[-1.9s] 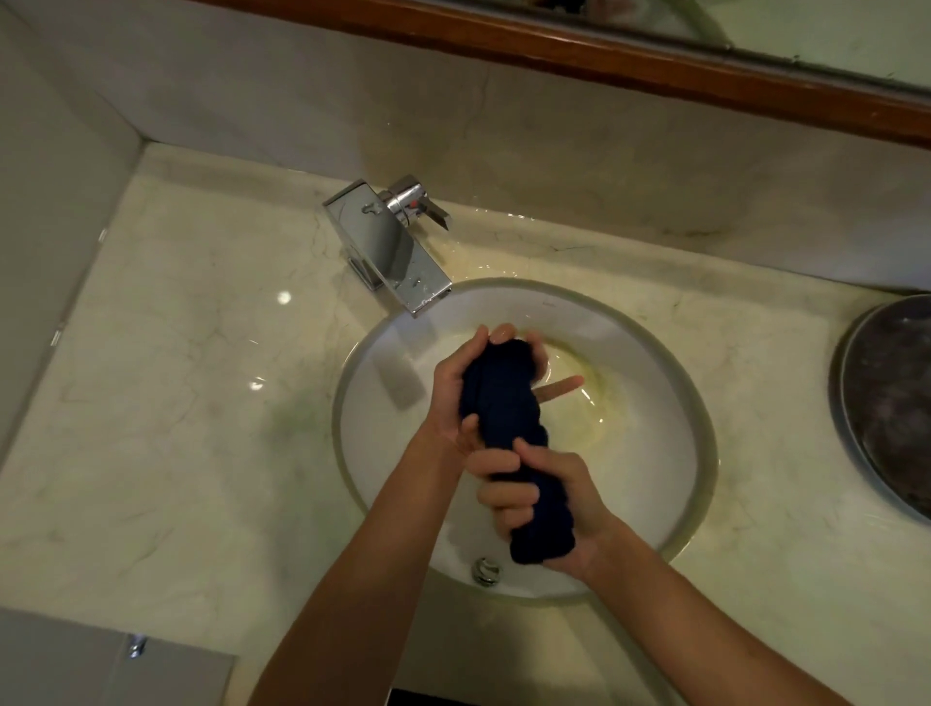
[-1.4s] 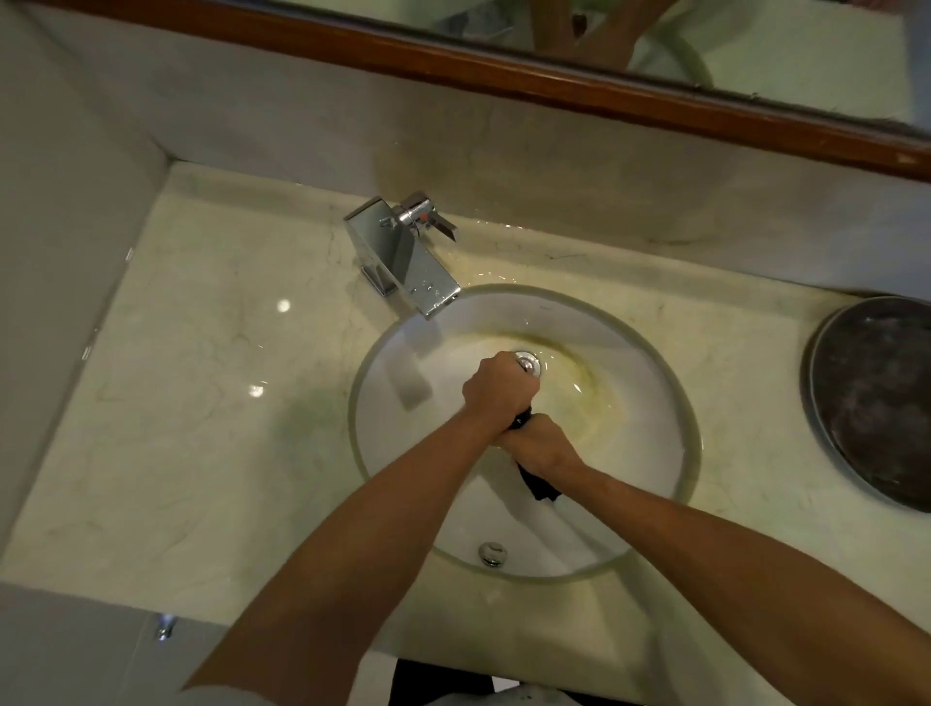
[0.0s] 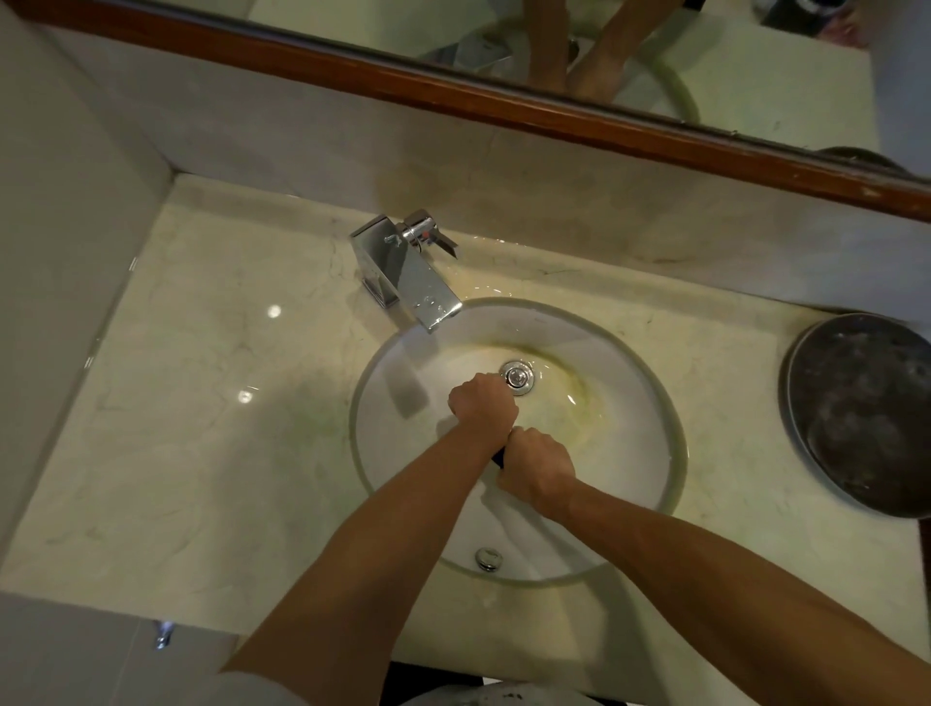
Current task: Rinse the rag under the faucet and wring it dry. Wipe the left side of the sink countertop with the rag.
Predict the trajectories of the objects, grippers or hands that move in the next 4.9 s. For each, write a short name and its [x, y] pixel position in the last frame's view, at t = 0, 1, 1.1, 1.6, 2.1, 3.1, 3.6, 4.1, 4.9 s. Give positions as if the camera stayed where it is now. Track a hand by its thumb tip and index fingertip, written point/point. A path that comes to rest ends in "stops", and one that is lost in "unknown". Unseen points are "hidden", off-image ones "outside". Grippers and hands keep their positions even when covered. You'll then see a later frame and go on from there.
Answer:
dark blue rag: [499, 456] [597, 419] [611, 425] [659, 428] [631, 473] [565, 460] [451, 448] [236, 304] [249, 213]
left hand: [495, 402]/[496, 399] [588, 411]/[580, 388] [608, 429]/[597, 406] [649, 410]/[640, 398] [598, 493]/[590, 450] [538, 515]/[516, 409] [379, 440]/[393, 417] [161, 246]/[165, 250] [233, 205]/[225, 188]
right hand: [509, 466]/[515, 453] [565, 461]/[575, 433] [599, 466]/[615, 366] [675, 413]/[689, 402] [689, 451]/[680, 446] [591, 483]/[585, 397] [517, 433]/[504, 421] [280, 293]/[290, 287] [366, 265]/[366, 229]

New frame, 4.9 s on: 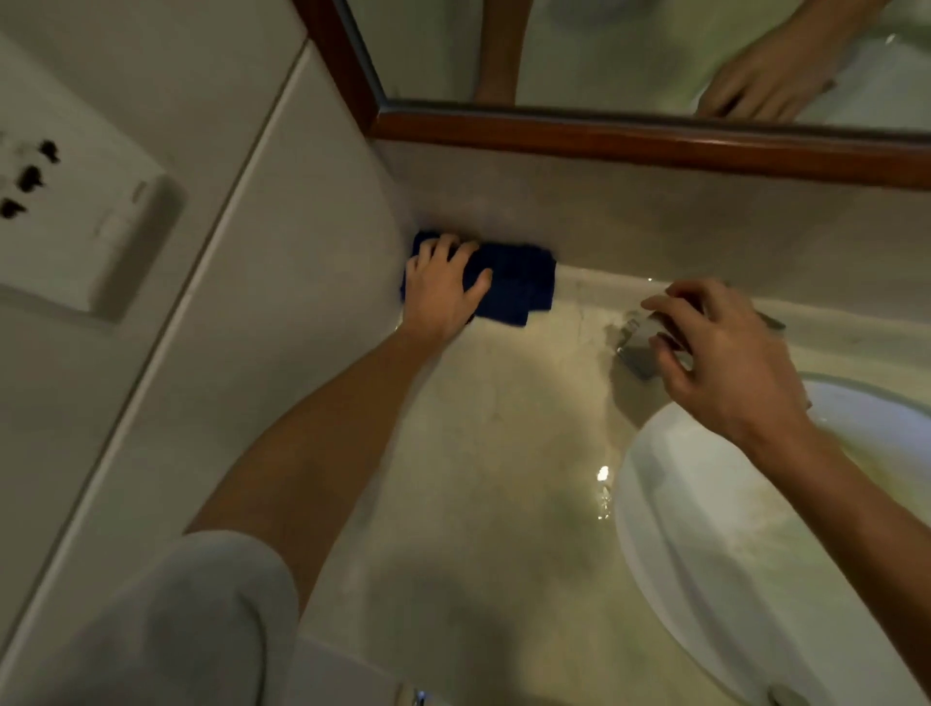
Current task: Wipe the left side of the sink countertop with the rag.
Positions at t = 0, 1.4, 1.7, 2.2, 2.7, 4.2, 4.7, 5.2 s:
dark blue rag: [492, 277] [423, 495] [401, 526] [381, 564] [366, 550] [672, 566] [451, 520] [493, 467]
left hand: [483, 271]/[469, 253] [404, 501]/[378, 477] [380, 545]/[345, 548] [426, 559]/[350, 534] [380, 567]/[346, 571] [692, 567]/[659, 563] [472, 526]/[451, 520] [512, 473]/[490, 466]
right hand: [658, 344]/[656, 302] [665, 333]/[659, 297] [664, 336]/[660, 295] [661, 344]/[661, 301] [649, 356]/[662, 304] [657, 365]/[661, 316] [657, 358]/[660, 310] [638, 357]/[654, 309]

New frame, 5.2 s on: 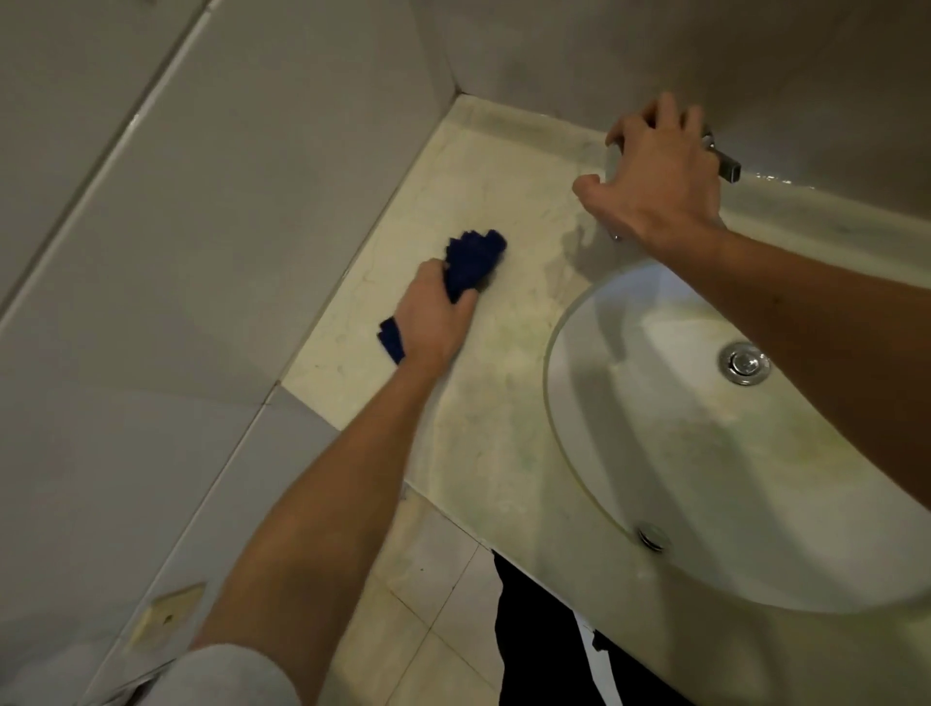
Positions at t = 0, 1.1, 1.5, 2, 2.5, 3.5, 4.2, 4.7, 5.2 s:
dark blue rag: [454, 284] [552, 142] [559, 215] [547, 245] [461, 187] [342, 326] [405, 338] [464, 349] [438, 329]
left hand: [468, 292]/[452, 285] [549, 158]/[557, 130] [569, 230]/[553, 208] [556, 238]/[551, 232] [466, 203]/[454, 194] [351, 338]/[340, 329] unknown
right hand: [584, 177]/[620, 143] [600, 165]/[621, 134] [602, 163]/[621, 136] [602, 164]/[621, 131] [605, 157]/[621, 133] [619, 156]/[624, 141] [620, 151]/[624, 138] [624, 155]/[620, 139] [617, 157]/[621, 142]

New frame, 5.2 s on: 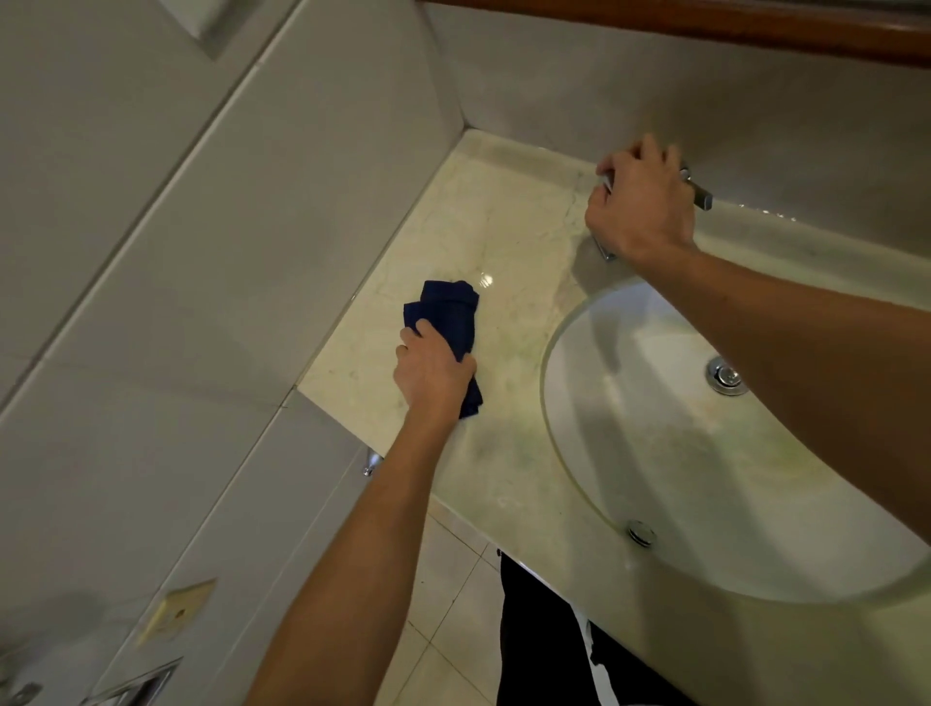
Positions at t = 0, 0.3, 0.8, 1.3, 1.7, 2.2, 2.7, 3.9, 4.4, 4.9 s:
dark blue rag: [444, 338] [416, 348] [485, 115] [488, 186] [409, 296] [441, 434] hidden [564, 185] [525, 231] [549, 377]
left hand: [466, 356]/[427, 341] [403, 337]/[412, 337] [459, 151]/[460, 122] [461, 210]/[468, 182] [394, 322]/[385, 295] [467, 448]/[436, 455] unknown

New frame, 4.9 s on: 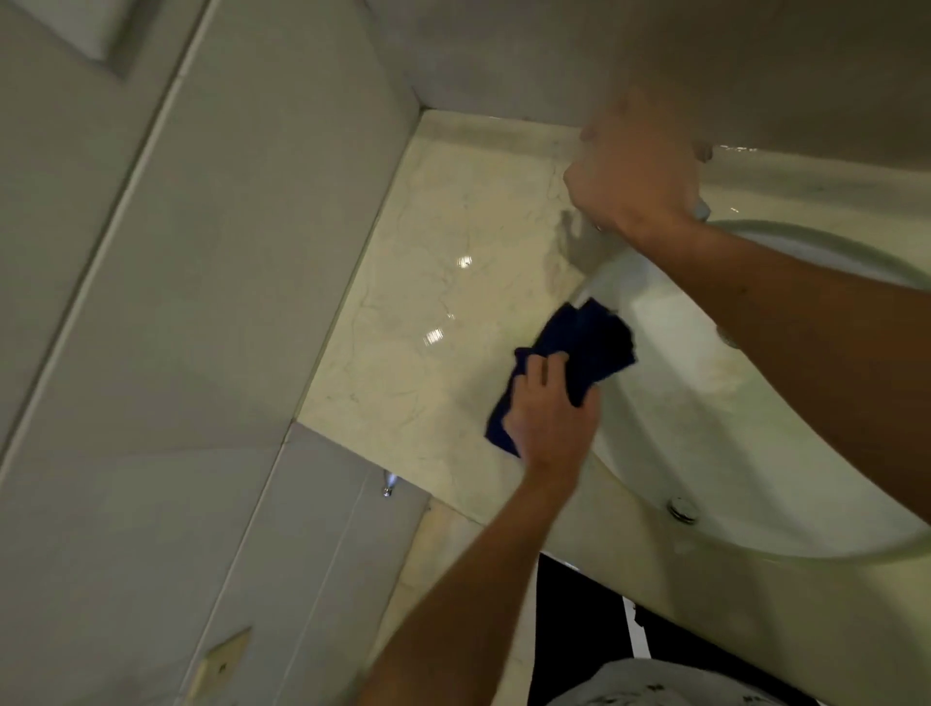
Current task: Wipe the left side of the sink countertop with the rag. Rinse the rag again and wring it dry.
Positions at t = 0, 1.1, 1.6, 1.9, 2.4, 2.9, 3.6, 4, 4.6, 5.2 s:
dark blue rag: [563, 367] [502, 229] [540, 190] [602, 304] [660, 350] [688, 286] [686, 289] [692, 299] [707, 325] [667, 311]
left hand: [588, 387]/[563, 363] [529, 217]/[506, 214] [568, 188]/[555, 175] [631, 293]/[606, 284] [651, 338]/[657, 332] [665, 308]/[668, 282] [682, 311]/[667, 280] [712, 334]/[701, 272] [718, 303]/[708, 295] [722, 298]/[676, 278]
right hand: [575, 162]/[595, 138] [578, 153]/[595, 136] [578, 153]/[593, 138] [582, 155]/[597, 137] [589, 145]/[592, 111] [690, 150]/[685, 131] [770, 274]/[742, 274] [696, 223]/[654, 257] [658, 290]/[657, 312] [654, 324]/[650, 278]

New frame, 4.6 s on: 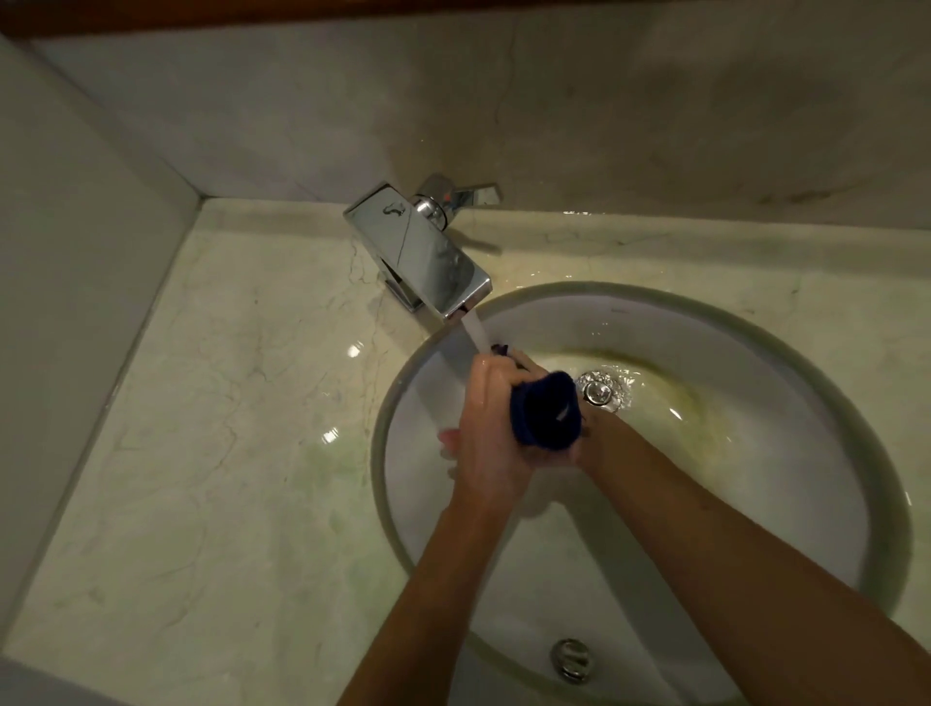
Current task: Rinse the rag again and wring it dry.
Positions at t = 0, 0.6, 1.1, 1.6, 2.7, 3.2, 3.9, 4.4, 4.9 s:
dark blue rag: [543, 408] [500, 396] [474, 378] [471, 377] hidden [611, 478] [610, 462] [654, 508] [557, 486]
left hand: [541, 383]/[525, 376] [550, 373]/[505, 353] [510, 355]/[479, 343] [499, 359]/[474, 358] unknown
right hand: [490, 370]/[491, 397] [488, 414]/[473, 360] [490, 404]/[482, 368] [528, 381]/[521, 357] unknown

